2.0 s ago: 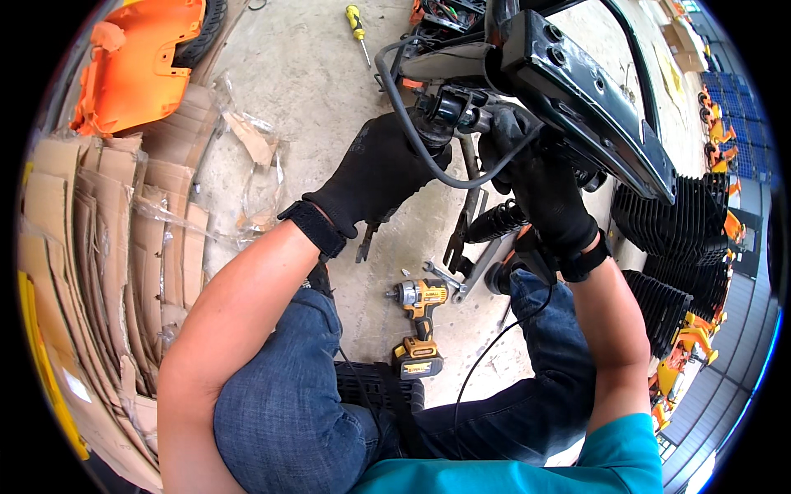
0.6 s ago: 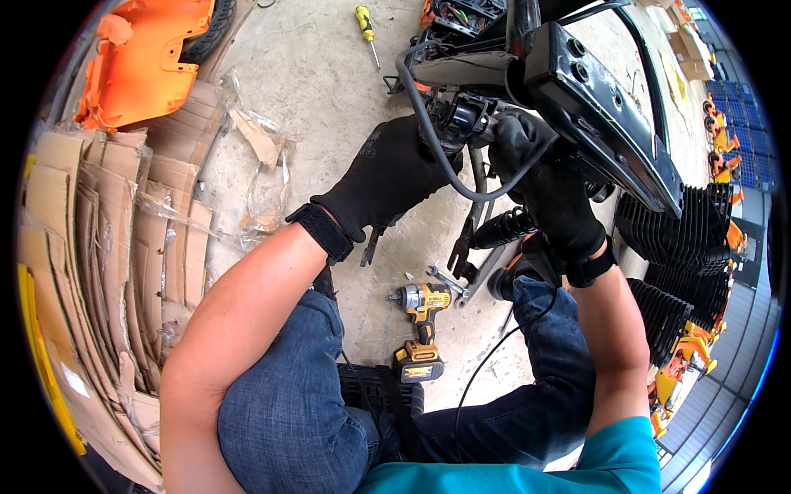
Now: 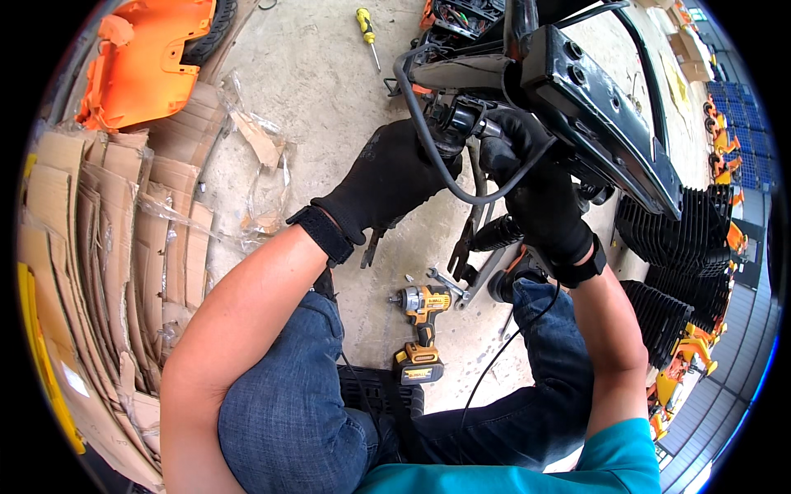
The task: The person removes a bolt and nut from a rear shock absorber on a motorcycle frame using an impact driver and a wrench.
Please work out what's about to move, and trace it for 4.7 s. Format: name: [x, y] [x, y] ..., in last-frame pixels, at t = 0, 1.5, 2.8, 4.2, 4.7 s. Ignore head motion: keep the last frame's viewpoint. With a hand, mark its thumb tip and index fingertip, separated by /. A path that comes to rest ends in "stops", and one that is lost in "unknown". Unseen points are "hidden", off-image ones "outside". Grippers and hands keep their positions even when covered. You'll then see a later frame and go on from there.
small metal socket: [488, 128] hidden [500, 224] [438, 288] [468, 284]
left hand: [458, 165]/[447, 155] [449, 164]/[455, 150] [419, 118]/[419, 100] [416, 252]/[415, 215] [377, 190]/[366, 145]
right hand: [490, 166]/[492, 130] [483, 159]/[486, 132] [510, 232]/[495, 206] [445, 283]/[442, 285] [465, 289]/[464, 284]

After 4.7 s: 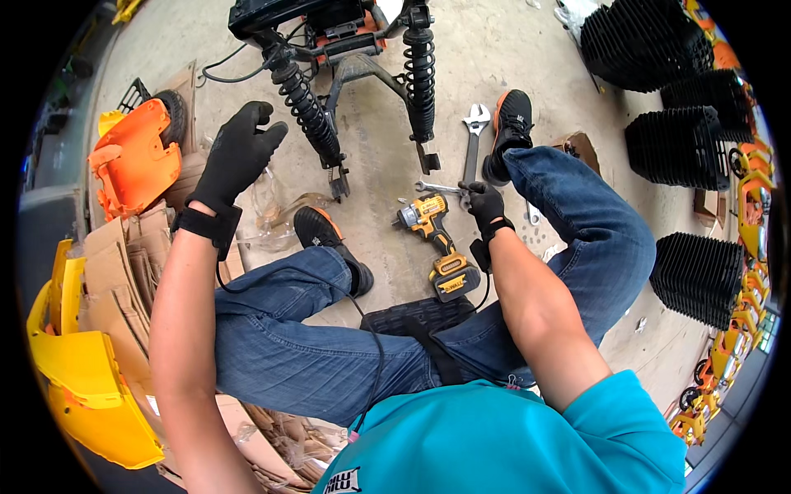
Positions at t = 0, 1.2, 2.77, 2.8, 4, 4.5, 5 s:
left hand: [274, 131]/[262, 115] [268, 122]/[255, 109] [264, 97]/[262, 80] [265, 96]/[262, 79] [267, 91]/[271, 83] [271, 93]/[273, 84] [271, 93]/[270, 75]
right hand: [465, 193]/[465, 190] [457, 226]/[459, 222] [444, 208]/[443, 217] stops

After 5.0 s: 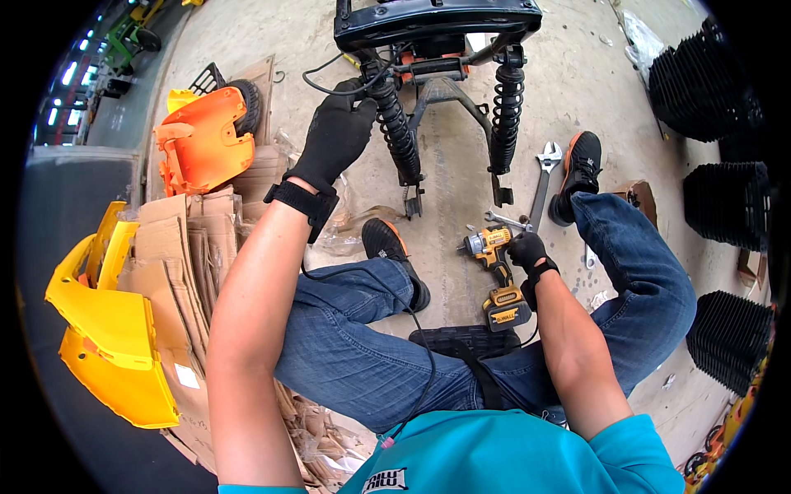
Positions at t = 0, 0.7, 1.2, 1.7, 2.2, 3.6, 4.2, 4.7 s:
left hand: [370, 103]/[369, 84] [372, 102]/[364, 79] [360, 84]/[365, 74] [369, 79]/[370, 78] [368, 75]/[369, 74] [358, 80]/[364, 80] stops

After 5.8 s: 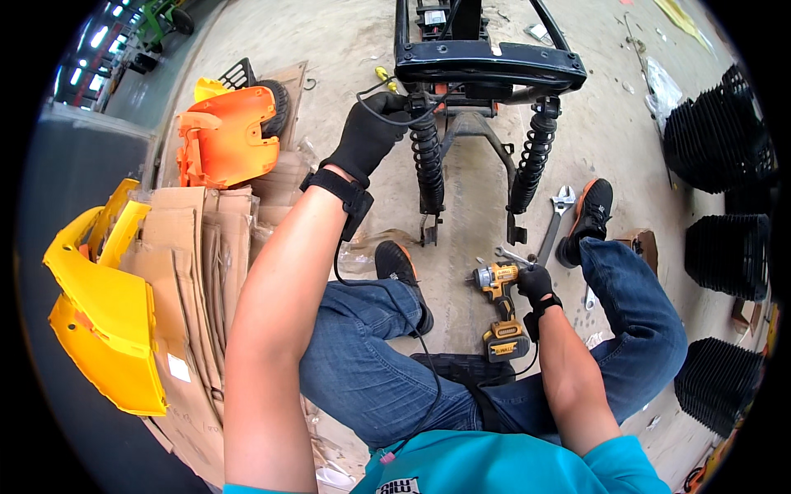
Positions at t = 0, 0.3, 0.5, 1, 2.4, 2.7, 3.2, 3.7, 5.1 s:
small metal socket: [531, 257] [531, 257] [531, 257] [531, 257] [541, 254] [539, 255] [539, 259] [536, 261] [577, 176]
left hand: [411, 114]/[414, 108] [407, 111]/[411, 106] [403, 107]/[407, 103] [393, 108]/[398, 103] [402, 104]/[406, 106] stops
right hand: [521, 270]/[520, 277] [521, 270]/[520, 277] [518, 270]/[518, 278] [511, 269]/[513, 274] [532, 256]/[536, 256] [531, 257]/[533, 256] [531, 259]/[533, 260] [528, 259]/[532, 261] [582, 181]/[574, 176]

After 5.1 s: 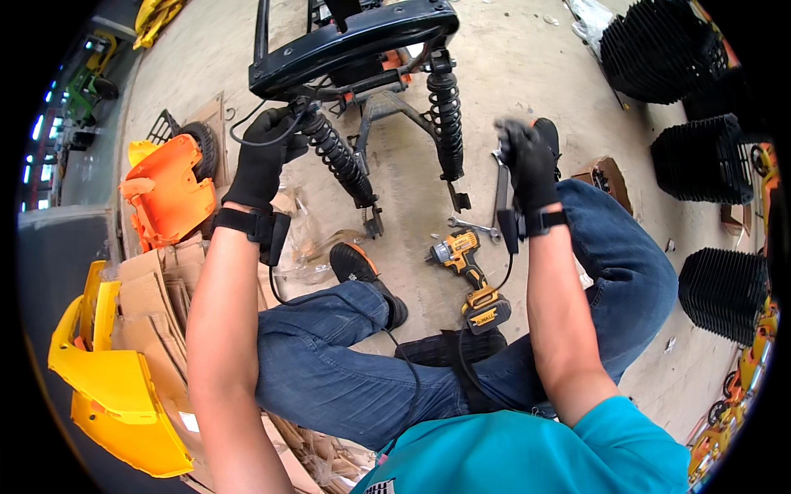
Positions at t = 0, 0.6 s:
small metal socket: [501, 125] [456, 62]
right hand: [512, 127]/[503, 125] [476, 60]/[462, 55]

